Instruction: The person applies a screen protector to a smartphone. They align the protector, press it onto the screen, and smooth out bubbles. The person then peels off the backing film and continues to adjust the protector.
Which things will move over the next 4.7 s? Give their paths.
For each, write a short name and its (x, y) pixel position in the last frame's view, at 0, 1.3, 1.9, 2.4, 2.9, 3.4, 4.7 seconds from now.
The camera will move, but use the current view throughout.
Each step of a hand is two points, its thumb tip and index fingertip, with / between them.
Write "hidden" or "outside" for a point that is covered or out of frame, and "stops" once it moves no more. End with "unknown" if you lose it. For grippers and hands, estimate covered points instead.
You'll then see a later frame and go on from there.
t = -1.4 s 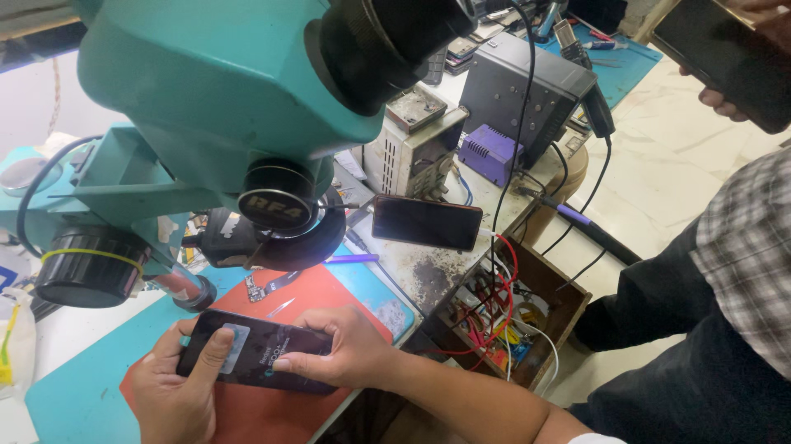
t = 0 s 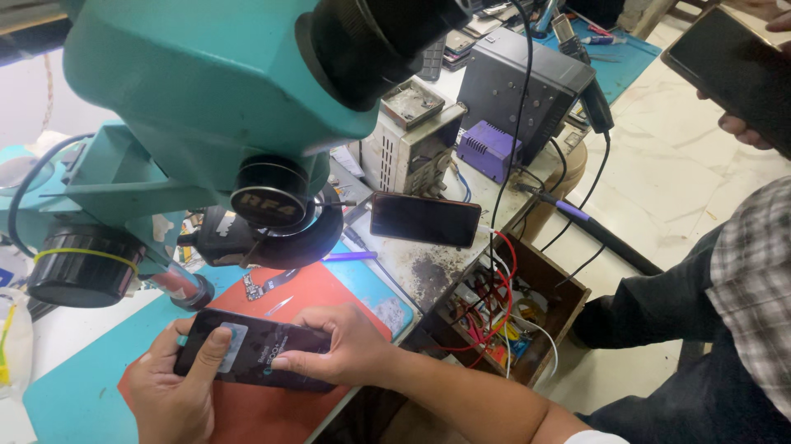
right hand: (282, 368)/(291, 353) (284, 367)/(287, 350) (284, 366)/(288, 347) (283, 369)/(291, 352) (285, 368)/(290, 353) (285, 366)/(292, 351) (276, 349)/(279, 335)

